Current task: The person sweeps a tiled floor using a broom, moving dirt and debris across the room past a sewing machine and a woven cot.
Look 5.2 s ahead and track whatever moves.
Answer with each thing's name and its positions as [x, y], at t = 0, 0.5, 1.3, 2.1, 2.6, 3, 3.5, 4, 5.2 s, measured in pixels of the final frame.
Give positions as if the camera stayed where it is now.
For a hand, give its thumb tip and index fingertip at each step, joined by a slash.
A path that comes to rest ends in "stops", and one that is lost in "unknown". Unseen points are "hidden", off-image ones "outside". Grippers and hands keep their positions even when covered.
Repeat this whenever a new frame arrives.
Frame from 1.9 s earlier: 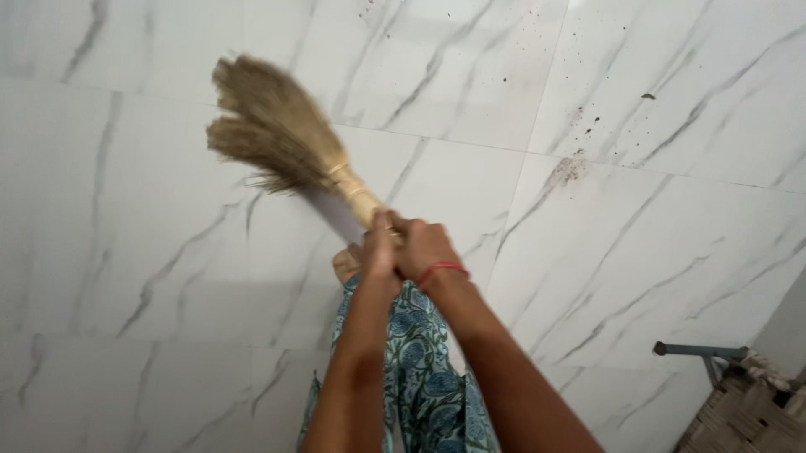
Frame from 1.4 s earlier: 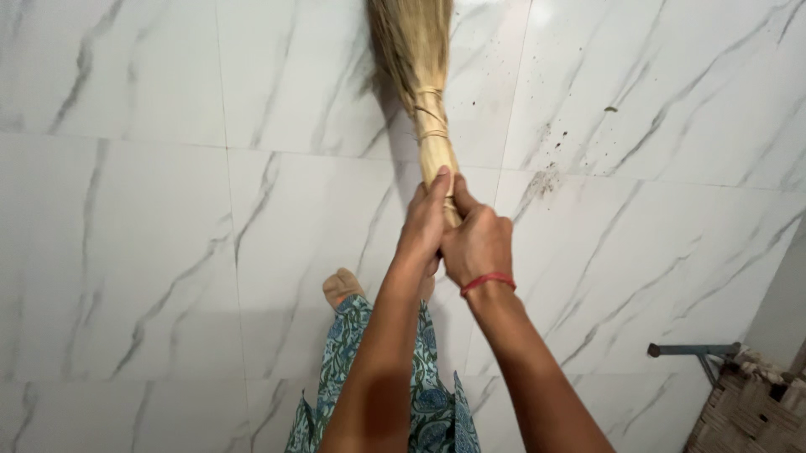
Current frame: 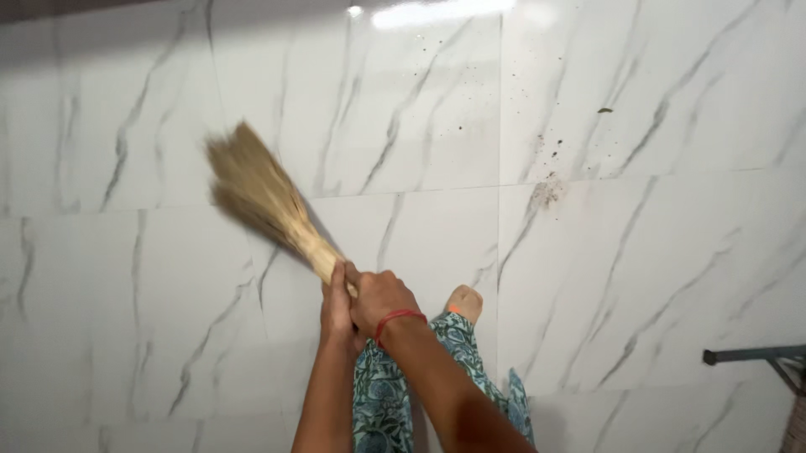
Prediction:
straw hand broom: [285, 220] [464, 122] [444, 201] [461, 236] [620, 118] [461, 235] [525, 144] [345, 187] [379, 63]
left hand: [338, 256]/[345, 260] [491, 177]/[489, 187] [484, 259]/[486, 266] [490, 270]/[501, 274] [637, 189]/[621, 185] [505, 273]/[498, 273] [543, 235]/[530, 222] [403, 237]/[415, 243] [401, 155]/[375, 144]
right hand: [358, 291]/[351, 268] [504, 211]/[500, 200] [496, 292]/[494, 283] [539, 307]/[520, 287] [653, 234]/[647, 202] [556, 304]/[529, 276] [543, 280]/[543, 247] [419, 275]/[411, 251] [381, 178]/[397, 167]

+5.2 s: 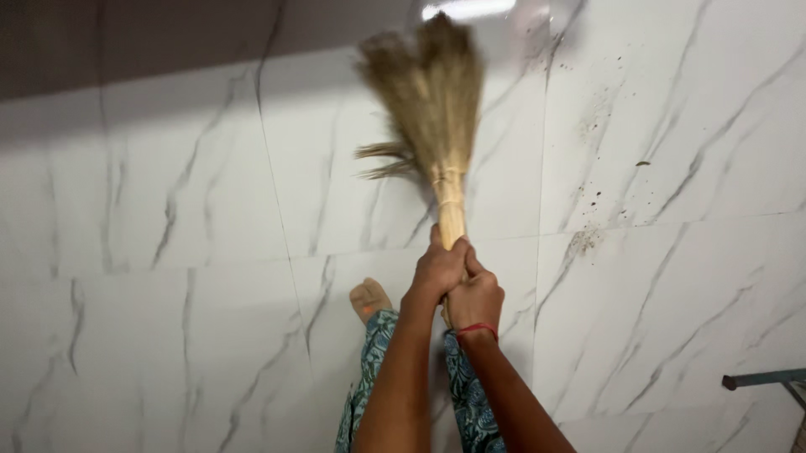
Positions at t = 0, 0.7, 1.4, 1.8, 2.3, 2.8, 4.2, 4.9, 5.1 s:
straw hand broom: [441, 154] [279, 133] outside [415, 35] outside [485, 36] outside outside outside
left hand: [462, 239]/[429, 219] [337, 202]/[322, 205] [401, 122]/[350, 118] [422, 143]/[390, 123] [417, 98]/[376, 79] [464, 142]/[431, 113] outside/[503, 23] outside outside
right hand: [450, 270]/[460, 252] [335, 235]/[332, 209] [406, 148]/[410, 128] [409, 155]/[416, 145] [409, 138]/[420, 120] [449, 152]/[462, 145] outside outside outside

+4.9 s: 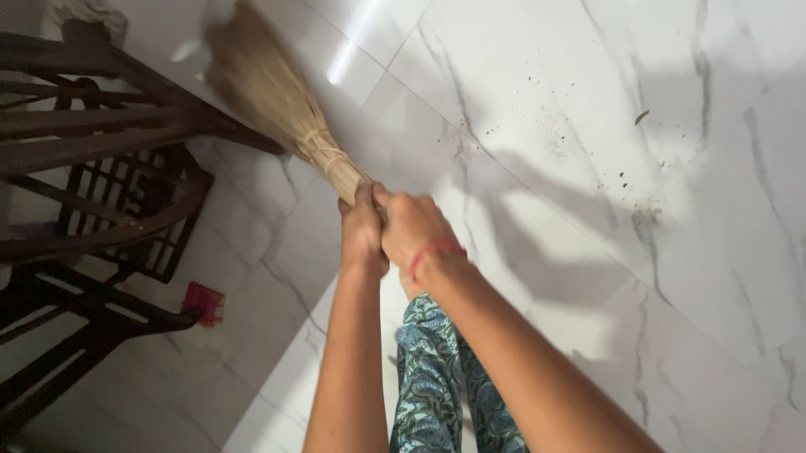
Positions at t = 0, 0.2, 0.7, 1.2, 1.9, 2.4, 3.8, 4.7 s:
straw hand broom: [300, 126] [331, 109] [343, 122] [397, 181] [398, 245] [382, 274] [599, 188] [641, 95]
left hand: [361, 180]/[358, 183] [392, 166]/[385, 172] [393, 194]/[383, 193] [443, 289]/[412, 264] [432, 321]/[406, 302] [433, 338]/[408, 322] [597, 304]/[583, 276] unknown
right hand: [389, 212]/[376, 187] [398, 196]/[392, 178] [403, 232]/[405, 196] [451, 334]/[453, 291] [433, 355]/[439, 325] [442, 375]/[441, 345] [611, 365]/[616, 319] unknown

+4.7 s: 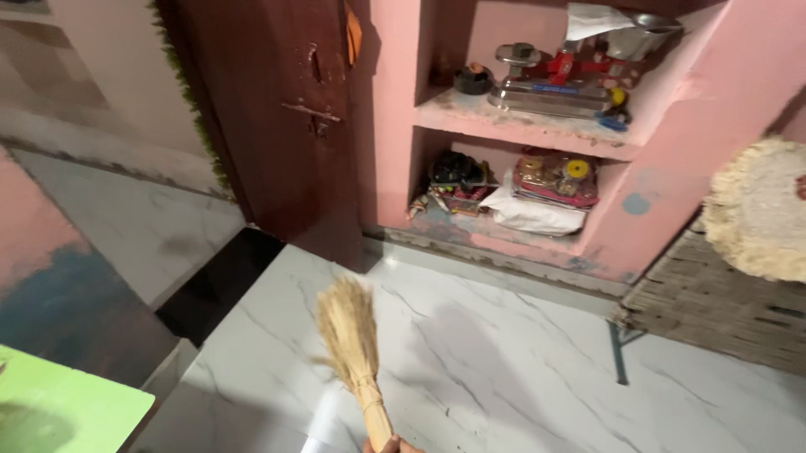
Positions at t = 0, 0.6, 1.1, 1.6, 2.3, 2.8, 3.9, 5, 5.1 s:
straw hand broom: [358, 401] [346, 374] [338, 379] [372, 367] [404, 350] [404, 360] [433, 315] [454, 345] [450, 346]

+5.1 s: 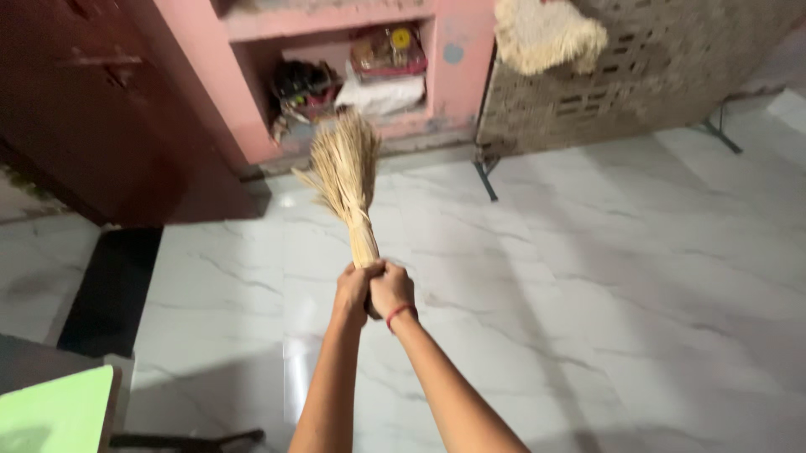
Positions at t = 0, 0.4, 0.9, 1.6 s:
straw hand broom: [355, 206] [367, 214] [366, 230] [364, 232]
left hand: [378, 263]/[377, 262] [388, 271]/[389, 271] [393, 284]/[391, 284] [392, 284]/[387, 281]
right hand: [374, 269]/[371, 269] [386, 279]/[383, 276] [389, 291]/[386, 290] [388, 294]/[384, 291]

